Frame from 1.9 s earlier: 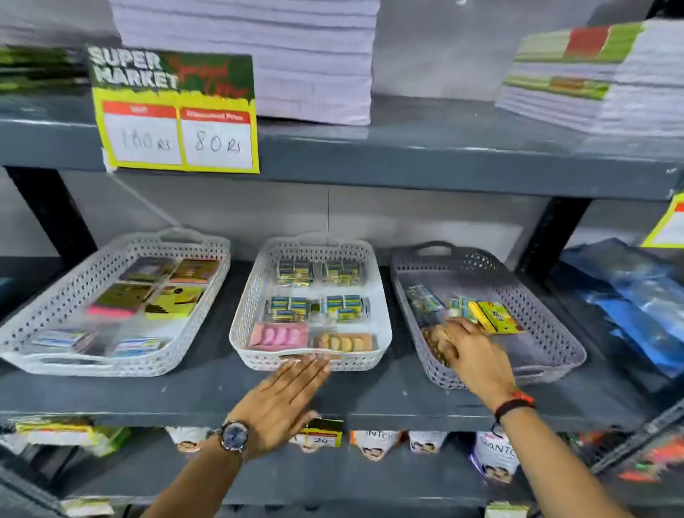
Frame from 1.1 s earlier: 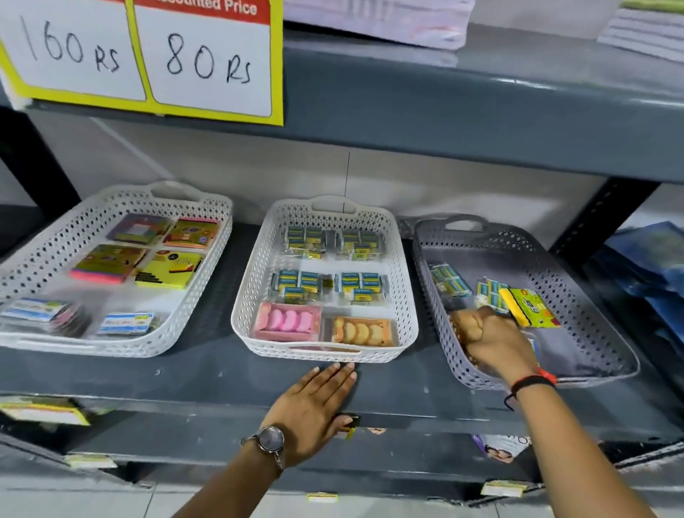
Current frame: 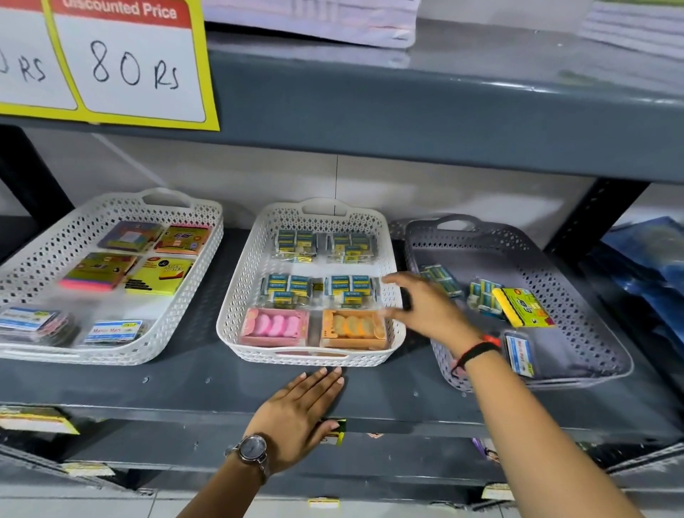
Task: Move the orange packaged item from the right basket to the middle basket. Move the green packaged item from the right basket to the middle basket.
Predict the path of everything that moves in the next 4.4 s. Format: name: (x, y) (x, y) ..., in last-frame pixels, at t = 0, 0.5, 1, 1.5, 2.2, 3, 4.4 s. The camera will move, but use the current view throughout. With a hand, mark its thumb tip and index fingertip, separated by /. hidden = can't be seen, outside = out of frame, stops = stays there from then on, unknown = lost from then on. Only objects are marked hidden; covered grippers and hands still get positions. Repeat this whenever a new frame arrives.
green and blue striped clear pack: (441, 281) (441, 281) (441, 281) (435, 277) (354, 284) stops
green and blue striped clear pack: (485, 297) (485, 297) (485, 297) (485, 297) (485, 297) (480, 288) (303, 269)
right hand: (377, 312)/(377, 278) (488, 354)/(524, 332) (444, 289)/(460, 286) (433, 288)/(445, 278) (359, 293)/(356, 274) (467, 295)/(489, 287) (308, 289)/(303, 259)

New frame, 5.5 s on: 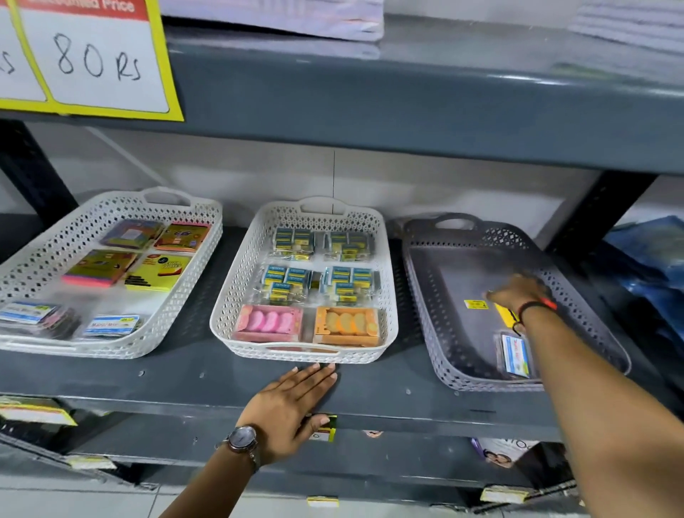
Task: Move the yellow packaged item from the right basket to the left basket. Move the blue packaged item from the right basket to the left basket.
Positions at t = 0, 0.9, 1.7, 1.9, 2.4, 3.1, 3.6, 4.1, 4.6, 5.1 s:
yellow sticky note pack: (510, 314) (491, 279) (183, 241) (157, 254) (146, 265) (156, 266) stops
clear box with blue and white label: (515, 356) (515, 356) (515, 356) (515, 356) (515, 356) (515, 356) (515, 356) (512, 357) (471, 295) (224, 251)
left hand: (327, 400)/(329, 377) (285, 399)/(286, 371) (189, 375)/(196, 347) (190, 378)/(199, 348) (188, 378)/(200, 347) (202, 384)/(212, 354) (341, 400)/(351, 377) (357, 406)/(368, 377) (339, 405)/(350, 381) (206, 395)/(214, 359)
right hand: (483, 296)/(510, 285) (477, 292)/(492, 289) (182, 269)/(191, 224) (160, 278)/(171, 234) (138, 284)/(154, 243) (221, 236)/(231, 214) (448, 256)/(463, 246) (481, 346)/(511, 333) (459, 310)/(476, 298) (222, 274)/(227, 243)

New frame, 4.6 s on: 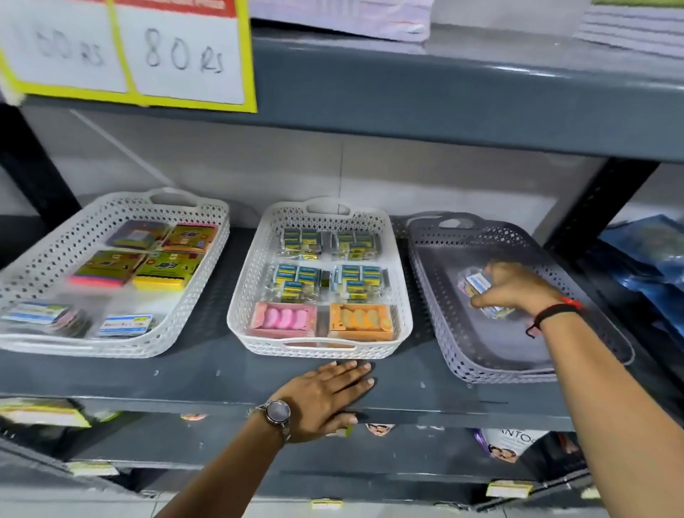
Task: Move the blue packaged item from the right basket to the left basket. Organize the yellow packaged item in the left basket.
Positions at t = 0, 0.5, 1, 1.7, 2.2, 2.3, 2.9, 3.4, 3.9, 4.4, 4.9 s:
clear box with blue and white label: (484, 290) (244, 248) (129, 289) (123, 314) stops
left hand: (358, 399)/(366, 377) (227, 391)/(230, 357) (218, 394)/(228, 349) (217, 398)/(229, 350) (221, 405)/(231, 351) (221, 405)/(230, 351) (177, 388)/(193, 358) (102, 291)/(127, 283) (104, 298)/(127, 295) (135, 278)/(152, 257) (149, 280)/(162, 262)
right hand: (471, 306)/(488, 294) (243, 271)/(246, 241) (148, 306)/(140, 282) (149, 308)/(138, 301) (157, 304)/(138, 300) (158, 303)/(139, 299) (159, 297)/(143, 296) (142, 308)/(141, 300) (149, 308)/(148, 302) (170, 291)/(186, 272) (169, 283)/(188, 270)

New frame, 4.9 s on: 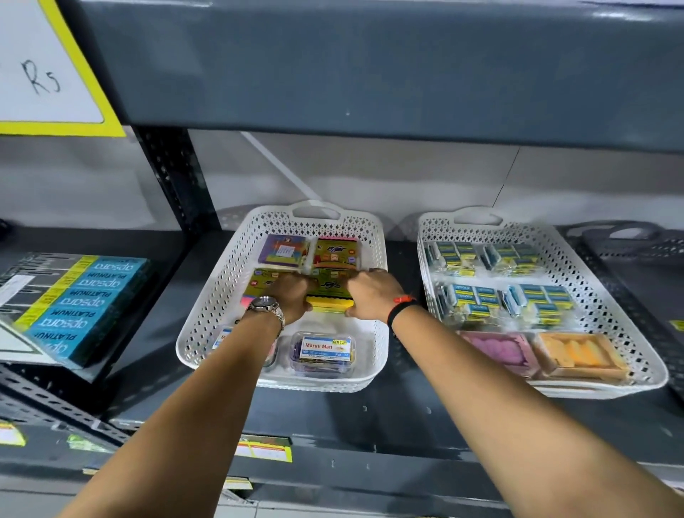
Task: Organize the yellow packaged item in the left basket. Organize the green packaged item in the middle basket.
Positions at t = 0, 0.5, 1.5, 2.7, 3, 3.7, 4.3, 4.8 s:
orange eraser pack: (579, 355) (579, 355) (579, 355) (563, 352) (560, 351) (549, 354) stops
green and blue striped clear pack: (541, 302) (541, 302) (541, 302) (541, 302) (541, 302) (544, 302) (544, 302) (537, 318)
left hand: (312, 302)/(318, 282) (309, 295)/(315, 276) (310, 292)/(322, 272) (549, 368)/(546, 320) (546, 371)/(548, 329) (530, 323)/(517, 274) (531, 323)/(516, 272) (457, 325)/(458, 277)
right hand: (342, 307)/(353, 291) (345, 303)/(352, 291) (349, 303)/(352, 280) (606, 374)/(578, 335) (611, 376)/(574, 334) (571, 329)/(539, 279) (567, 329)/(534, 276) (496, 317)/(472, 277)

